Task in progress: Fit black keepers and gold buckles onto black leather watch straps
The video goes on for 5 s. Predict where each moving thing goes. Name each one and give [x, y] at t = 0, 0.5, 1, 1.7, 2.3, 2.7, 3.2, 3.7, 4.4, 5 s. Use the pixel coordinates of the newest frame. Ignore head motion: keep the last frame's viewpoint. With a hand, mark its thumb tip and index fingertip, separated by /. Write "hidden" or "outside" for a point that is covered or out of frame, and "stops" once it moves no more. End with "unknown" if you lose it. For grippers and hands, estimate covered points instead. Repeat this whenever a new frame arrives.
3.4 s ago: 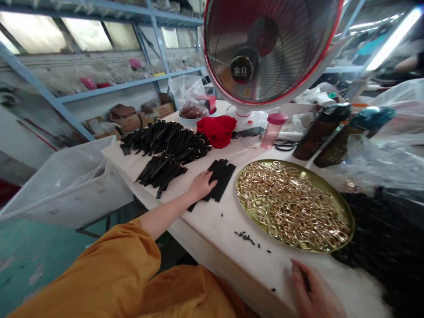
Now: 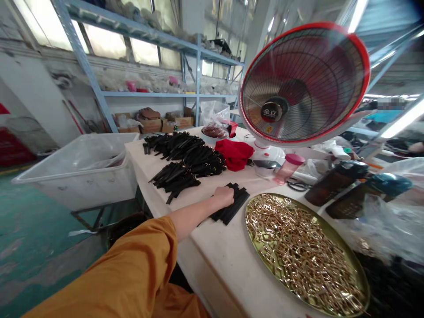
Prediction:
black leather watch strap: hidden [265, 299] outside [278, 286] [277, 311] outside [263, 296] [268, 296] [269, 310] outside
gold buckle: hidden hidden hidden hidden hidden hidden [344, 304] [335, 298] outside outside
left hand: [236, 199]/[232, 194] [270, 298]/[275, 302] outside [279, 285]/[282, 289] outside outside [285, 290]/[287, 304] [293, 299]/[289, 303] outside/[289, 311] outside

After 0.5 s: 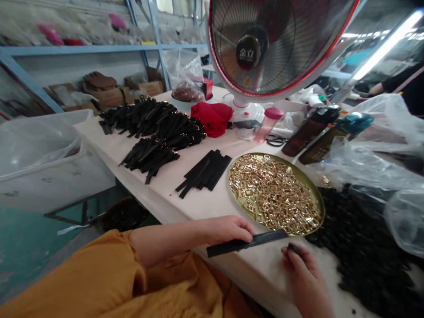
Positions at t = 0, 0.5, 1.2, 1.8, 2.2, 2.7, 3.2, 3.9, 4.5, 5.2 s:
black leather watch strap: [246, 242] [257, 262] [257, 229] [256, 246] [270, 257] [245, 239] [249, 239] [250, 248] [266, 252] [265, 263]
small black keeper loop: [292, 248] [296, 253] [295, 256] [290, 262] [277, 260] hidden hidden hidden hidden hidden
gold buckle: hidden hidden hidden hidden hidden [304, 227] [298, 225] [276, 247] [278, 251] [267, 261]
left hand: [250, 240]/[254, 241] [260, 264]/[264, 262] [257, 229]/[259, 231] [274, 265]/[271, 254] [270, 261]/[270, 260] [262, 231]/[264, 239] [268, 235]/[265, 238] [276, 249]/[265, 245] [270, 258]/[263, 261] [266, 268]/[262, 274]
right hand: [288, 250]/[289, 246] [300, 255]/[297, 254] [299, 257]/[296, 249] [289, 263]/[288, 254] [284, 263]/[282, 253] [301, 231]/[302, 232] [299, 227]/[300, 228] [275, 257]/[279, 246] [281, 253]/[280, 249] [272, 270]/[274, 275]

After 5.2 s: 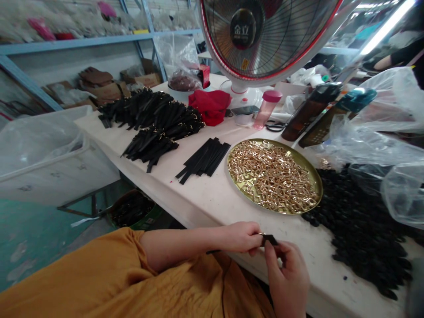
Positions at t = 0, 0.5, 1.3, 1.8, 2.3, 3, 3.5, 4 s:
black leather watch strap: [261, 238] [273, 235] [272, 221] [260, 228] [260, 230] [261, 238] [260, 235] [260, 233]
gold buckle: [263, 237] [267, 232] [278, 223] [273, 229] [268, 233] [265, 238] [268, 237] [269, 238]
left hand: [263, 243]/[258, 248] [272, 238]/[266, 235] [275, 225]/[273, 230] [271, 233]/[269, 234] [267, 237]/[263, 238] [259, 241]/[262, 245] [258, 238]/[270, 221] [266, 240]/[269, 222]
right hand: [268, 243]/[270, 248] [272, 240]/[266, 243] [297, 229]/[294, 224] [285, 234]/[283, 226] [281, 236]/[279, 235] [279, 240]/[277, 236] [276, 239]/[275, 236] [275, 240]/[266, 237]

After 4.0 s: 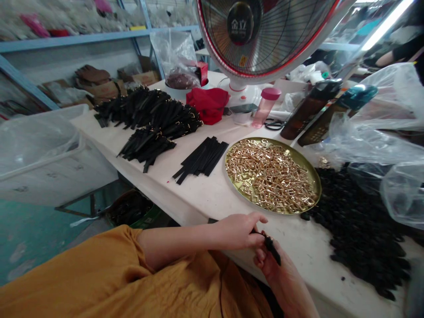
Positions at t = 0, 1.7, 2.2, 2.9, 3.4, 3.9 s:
black leather watch strap: [257, 235] [269, 240] [260, 220] stops
black leather watch strap: hidden hidden hidden [230, 168] [251, 239] [253, 241]
gold buckle: [266, 239] hidden hidden [287, 233] stops
left hand: [263, 241]/[267, 222] [271, 243]/[274, 224] [266, 214]/[263, 206] [222, 178]/[229, 172] [256, 245]/[264, 242] [258, 248]/[266, 245]
right hand: [272, 241]/[263, 237] [277, 237]/[273, 237] unknown

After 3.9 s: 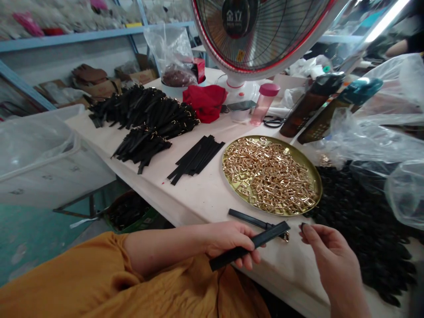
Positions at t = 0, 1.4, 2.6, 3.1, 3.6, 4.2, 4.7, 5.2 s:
black leather watch strap: [250, 246] [259, 248] [260, 250] [262, 249] [247, 232] [245, 238] [247, 240] [256, 236]
small black keeper loop: [304, 227] [278, 250] [269, 253] [272, 253] [315, 234] stops
left hand: [255, 253]/[263, 250] [261, 253]/[254, 254] [261, 255]/[252, 262] [264, 255]/[266, 265] [253, 236]/[257, 237] [251, 244]/[251, 250] [251, 246]/[253, 250] [260, 242]/[261, 248]
right hand: [302, 227]/[304, 226] [278, 253]/[278, 246] [271, 255]/[269, 250] [272, 254]/[271, 249] [332, 234]/[337, 230] [370, 225]/[373, 227] [352, 210]/[361, 217] unknown

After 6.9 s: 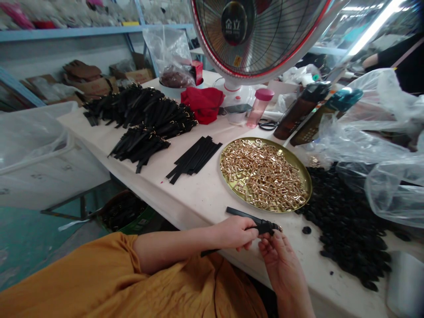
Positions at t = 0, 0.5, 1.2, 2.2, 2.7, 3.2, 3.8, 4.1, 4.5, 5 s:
black leather watch strap: [242, 235] [236, 243] [246, 242] [253, 231] [233, 222] [247, 216] [242, 221] [243, 223] [254, 231] [255, 234]
small black keeper loop: [270, 231] [271, 242] [262, 243] [259, 232] hidden hidden hidden hidden hidden hidden
gold buckle: hidden hidden hidden hidden [282, 206] [272, 217] [262, 224] [262, 224] [266, 231] [260, 233]
left hand: [256, 234]/[258, 240] [255, 237]/[260, 243] [252, 250]/[243, 249] [258, 232]/[259, 226] [249, 215]/[248, 226] [264, 224]/[258, 221] [256, 227]/[251, 228] [258, 221]/[255, 229] [255, 235]/[254, 239] [256, 240]/[256, 241]
right hand: [274, 233]/[272, 232] [274, 241]/[272, 241] [266, 249]/[268, 244] [257, 233]/[252, 236] [283, 206]/[283, 212] [277, 214]/[273, 215] [262, 230]/[267, 217] [267, 228]/[269, 217] [271, 229]/[270, 223] [263, 233]/[260, 226]

